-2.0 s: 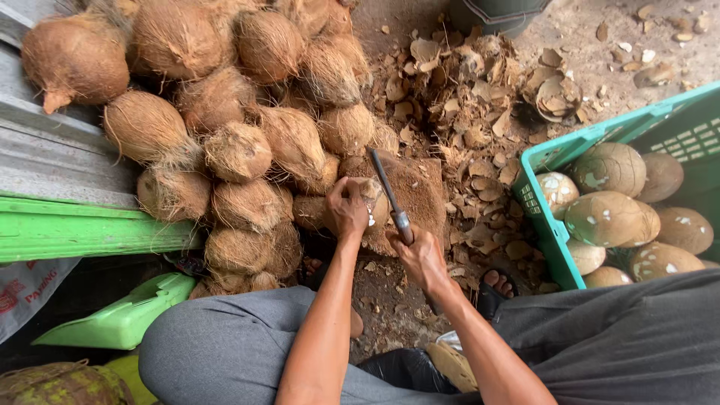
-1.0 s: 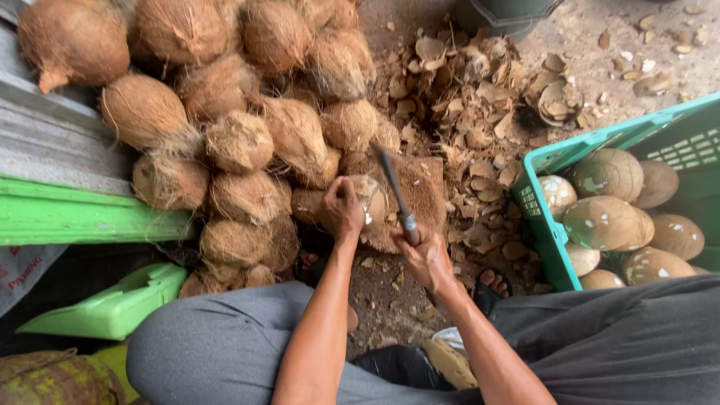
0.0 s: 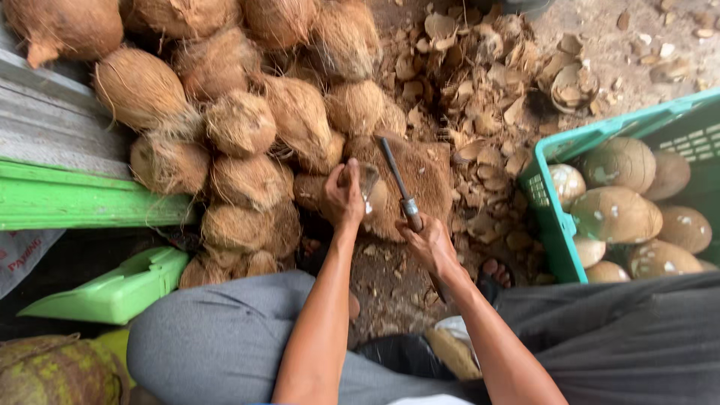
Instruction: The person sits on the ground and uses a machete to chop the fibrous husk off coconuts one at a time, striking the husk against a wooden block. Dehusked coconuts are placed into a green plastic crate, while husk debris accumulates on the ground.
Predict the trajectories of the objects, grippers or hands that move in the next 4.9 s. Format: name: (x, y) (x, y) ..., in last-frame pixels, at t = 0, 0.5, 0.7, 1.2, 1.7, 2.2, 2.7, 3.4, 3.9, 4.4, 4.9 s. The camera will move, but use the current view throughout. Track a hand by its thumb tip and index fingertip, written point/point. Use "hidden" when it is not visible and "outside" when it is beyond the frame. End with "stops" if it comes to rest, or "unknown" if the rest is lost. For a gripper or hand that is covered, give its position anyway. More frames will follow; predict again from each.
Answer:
machete: (408, 206) (417, 211) (430, 207) (425, 212) (418, 214) (425, 215) (442, 203) (419, 218) stops
smooth peeled coconut: (362, 191) (375, 188) (377, 189) (375, 186) (376, 190) (377, 192) (374, 191) (370, 192) stops
left hand: (351, 163)/(352, 175) (370, 169)/(357, 170) (371, 171)/(355, 161) (379, 166)/(358, 161) (380, 168)/(360, 161) (375, 173)/(358, 167) (378, 173)/(360, 166) (361, 173)/(355, 170) (355, 167)/(347, 172) (361, 165)/(348, 173) (365, 169)/(349, 169)
right hand: (401, 225)/(409, 236) (413, 235)/(413, 238) (418, 226)/(420, 238) (415, 235)/(427, 245) (413, 236)/(425, 245) (414, 237)/(428, 250) (426, 227)/(428, 238) (406, 237)/(410, 250) (409, 237)/(416, 250) (412, 242)/(411, 247) (416, 239)/(414, 244)

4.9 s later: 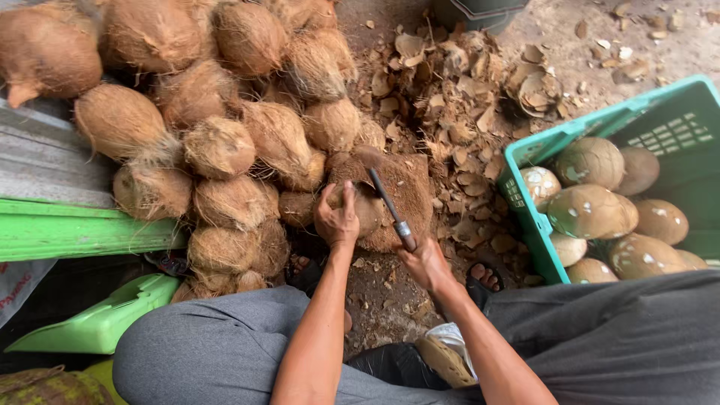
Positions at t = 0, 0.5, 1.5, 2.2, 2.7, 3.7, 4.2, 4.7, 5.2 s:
machete: (401, 226) (408, 219) (400, 226) (404, 223) (396, 221) (408, 208) (404, 217) (392, 215) (398, 214)
left hand: (347, 184)/(333, 185) (350, 186)/(337, 183) (347, 188)/(332, 185) (341, 186)/(333, 184) (340, 190)/(302, 197) (332, 176)/(339, 184) (337, 177)/(340, 184) stops
right hand: (403, 249)/(402, 254) (403, 240)/(407, 253) (396, 236)/(406, 254) (402, 247)/(414, 257) (394, 241)/(401, 244) (398, 230)/(410, 243) (397, 231)/(397, 242) (388, 232)/(387, 244) (387, 228)/(399, 244)

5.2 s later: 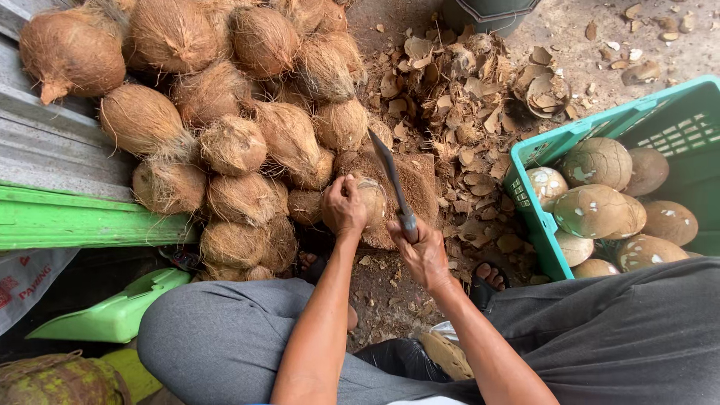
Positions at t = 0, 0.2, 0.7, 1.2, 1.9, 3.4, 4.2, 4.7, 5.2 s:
machete: (405, 213) (399, 218) (410, 216) (413, 215) (421, 212) (411, 215) (426, 208) (410, 226) (410, 223)
left hand: (348, 178)/(347, 182) (346, 175)/(344, 180) (340, 177)/(327, 184) (365, 202)/(334, 182) (335, 176)/(345, 187) (365, 187)/(360, 188) (384, 203)/(353, 179) (356, 174)/(357, 191) (357, 176)/(355, 191)
right hand: (394, 227)/(406, 243) (393, 234)/(401, 250) (401, 235)/(411, 244) (405, 238)/(416, 249) (412, 230)/(420, 244) (406, 234)/(404, 241) (410, 226)/(423, 240) (406, 243)/(412, 254) (406, 240)/(417, 249)

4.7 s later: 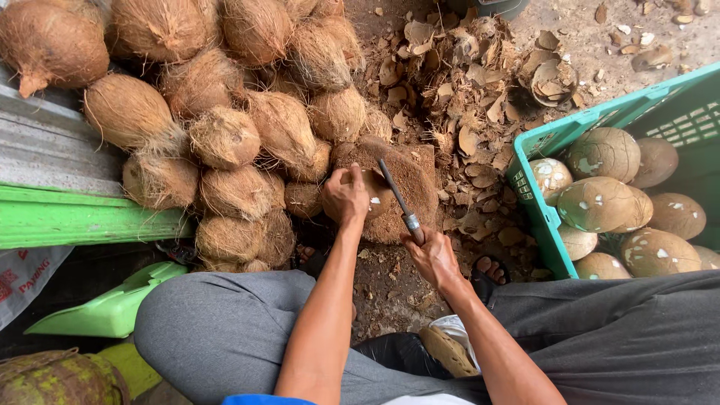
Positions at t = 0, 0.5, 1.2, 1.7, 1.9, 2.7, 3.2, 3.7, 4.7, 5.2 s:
machete: (409, 219) (410, 216) (405, 208) (391, 216) (385, 218) (395, 199) (417, 200) (421, 196) (396, 214) (479, 174)
smooth peeled coconut: (362, 195) (360, 196) (354, 212) (417, 162) (533, 171) hidden hidden hidden (675, 125) (675, 125)
left hand: (354, 166)/(355, 183) (355, 168)/(353, 183) (366, 208)/(342, 187) (421, 158)/(400, 137) (560, 153)/(518, 144) (204, 178)/(200, 186) (247, 248)/(233, 258) (238, 271)/(234, 262) (330, 353)/(308, 352) (231, 335)/(199, 331)
right hand: (406, 237)/(412, 248) (406, 233)/(417, 242) (404, 227)/(411, 238) (394, 237)/(399, 244) (386, 240)/(398, 248) (392, 221)/(407, 231) (417, 222)/(428, 224) (417, 216)/(432, 224) (395, 236)/(401, 239) (456, 188)/(468, 196)

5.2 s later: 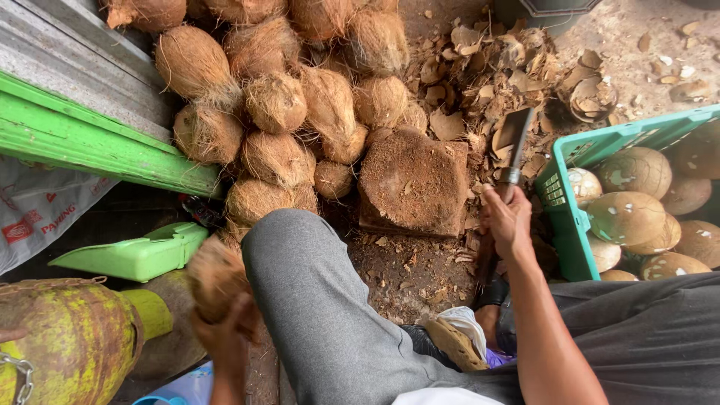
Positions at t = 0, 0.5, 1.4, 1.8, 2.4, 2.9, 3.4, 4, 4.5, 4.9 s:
machete: (510, 175) (481, 172) (442, 199) (486, 181) (460, 191) (486, 176) (481, 181) (495, 192) (476, 197) (476, 197)
hairy brown coconut: (221, 281) (283, 53) (392, 170) (397, 175) (400, 172) (400, 173) (397, 173) (395, 166) stops
left hand: (243, 300)/(212, 293) (303, 120)/(246, 45) (379, 161)/(370, 174) (389, 165)/(374, 172) (396, 157)/(371, 154) (383, 168)/(376, 172) (378, 174)/(374, 177) (413, 168)/(382, 143) (411, 170)/(389, 149) (418, 166)/(397, 146)
right hand: (484, 187)/(495, 196) (456, 189)/(464, 197) (425, 220)/(430, 230) (454, 201)/(451, 211) (434, 217)/(441, 231) (454, 207)/(448, 212) (448, 204)/(447, 221) (473, 211)/(481, 220) (419, 196)/(421, 169) (418, 219)/(428, 225)

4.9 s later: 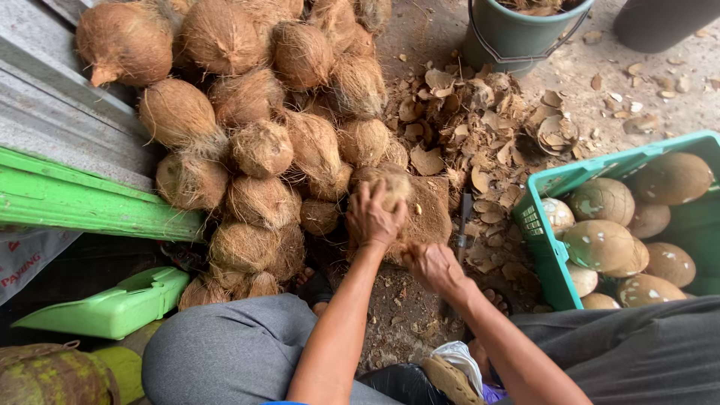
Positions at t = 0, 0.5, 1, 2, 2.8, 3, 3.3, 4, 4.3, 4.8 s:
machete: (462, 236) (462, 236) (462, 236) (462, 236) (460, 239) (460, 240) (460, 241) (482, 218) (495, 167) (442, 228)
hairy brown coconut: (380, 197) (382, 203) (387, 205) (389, 209) (374, 220) (372, 220) (372, 218) (375, 217) (380, 215) (374, 216)
strip of coconut husk: hidden (398, 271) (470, 245) hidden hidden hidden hidden hidden hidden hidden
left hand: (402, 200)/(381, 181) (399, 195)/(377, 191) (422, 216)/(383, 180) (424, 209)/(385, 197) (390, 225)/(361, 191) (380, 244)/(359, 192) (392, 217)/(347, 195) (361, 186)/(354, 203) (363, 185)/(360, 209) (355, 191)/(350, 199)
right hand: (405, 252)/(416, 258) (405, 289)/(416, 293) (408, 250)/(417, 241) (410, 269)/(421, 280) (430, 233)/(430, 216) (428, 226)/(453, 193) (450, 264)/(470, 259) (463, 239)/(473, 237) (476, 211)/(480, 214) (435, 250)/(440, 263)

